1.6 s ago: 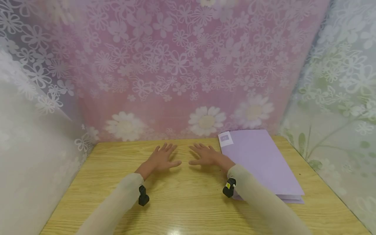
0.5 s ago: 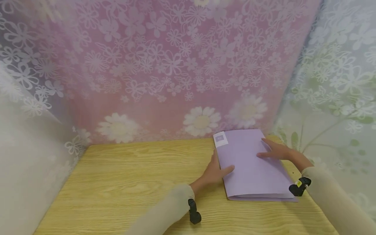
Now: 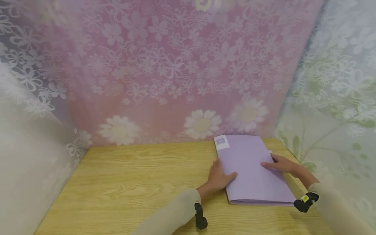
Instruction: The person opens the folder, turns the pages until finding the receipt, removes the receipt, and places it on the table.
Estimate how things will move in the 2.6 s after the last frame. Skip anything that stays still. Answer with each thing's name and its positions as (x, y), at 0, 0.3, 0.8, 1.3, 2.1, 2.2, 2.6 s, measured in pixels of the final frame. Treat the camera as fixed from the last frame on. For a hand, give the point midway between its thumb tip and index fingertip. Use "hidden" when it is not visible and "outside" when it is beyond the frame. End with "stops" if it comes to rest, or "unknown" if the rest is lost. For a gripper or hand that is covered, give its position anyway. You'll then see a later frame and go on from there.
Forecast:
purple folder: (250, 168) (244, 166) (214, 165) (185, 169) (181, 172) stops
left hand: (230, 164) (223, 163) (192, 163) (165, 167) (163, 172) (163, 172) (166, 174)
right hand: (270, 158) (263, 156) (235, 153) (210, 158) (210, 171) (211, 172) (212, 174)

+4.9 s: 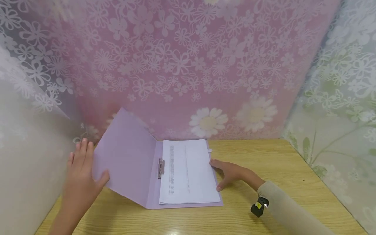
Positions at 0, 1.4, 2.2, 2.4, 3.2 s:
left hand: (104, 157) (119, 190) (119, 189) (123, 185) unknown

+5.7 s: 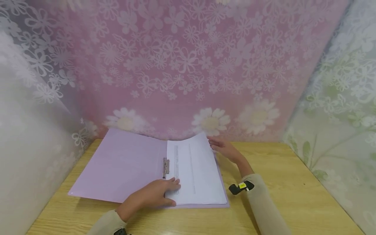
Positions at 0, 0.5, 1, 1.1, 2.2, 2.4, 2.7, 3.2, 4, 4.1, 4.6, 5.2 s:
white sheet with printed table: (193, 169) (193, 170) (192, 171) (192, 171) (173, 164) (173, 164) (162, 165) (162, 169) stops
left hand: (182, 194) (183, 194) (184, 195) (184, 194) (161, 149) (161, 150) (146, 153) (134, 162) (153, 173) (152, 174) unknown
right hand: (213, 142) (213, 151) (206, 157) (204, 157) (184, 168) (183, 169) (180, 170) (199, 146) (211, 144) stops

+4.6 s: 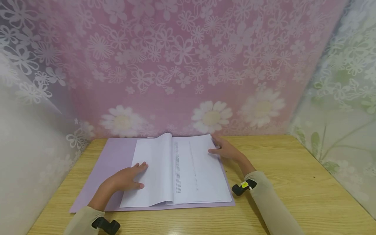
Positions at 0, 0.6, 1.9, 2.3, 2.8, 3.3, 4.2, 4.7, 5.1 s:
white sheet with printed table: (196, 168) (196, 167) (190, 167) (186, 166) (169, 169) (154, 168) (151, 172) stops
white sheet with printed paragraphs: hidden hidden (208, 176) (208, 176) (208, 176) (208, 176) (208, 176) (208, 176) (195, 168)
right hand: (214, 142) (213, 140) (201, 153) (193, 161) (185, 170) (187, 164) (213, 135) (216, 140) (214, 144)

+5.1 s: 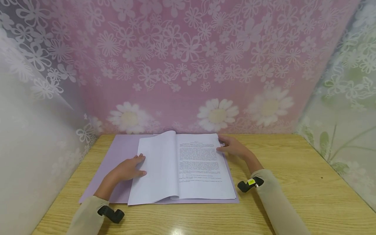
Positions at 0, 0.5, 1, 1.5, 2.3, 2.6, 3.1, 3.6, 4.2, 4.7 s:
white sheet with printed paragraphs: (200, 164) (201, 165) (201, 165) (201, 164) (199, 165) (197, 165) (194, 164) (186, 163) (178, 165) (170, 164)
right hand: (220, 142) (220, 141) (220, 137) (218, 139) (209, 150) (205, 151) (200, 154) (192, 159) (182, 163) (185, 159)

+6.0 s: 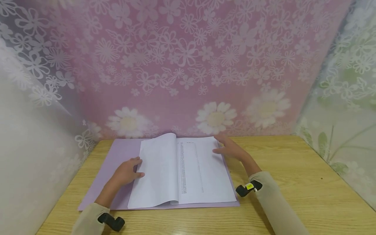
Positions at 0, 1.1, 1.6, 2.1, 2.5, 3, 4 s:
white sheet with printed table: (201, 169) (197, 169) (197, 170) (196, 168) (195, 168) (193, 169) (187, 170)
right hand: (217, 142) (217, 138) (217, 137) (215, 132) (216, 134) (215, 144) (203, 153)

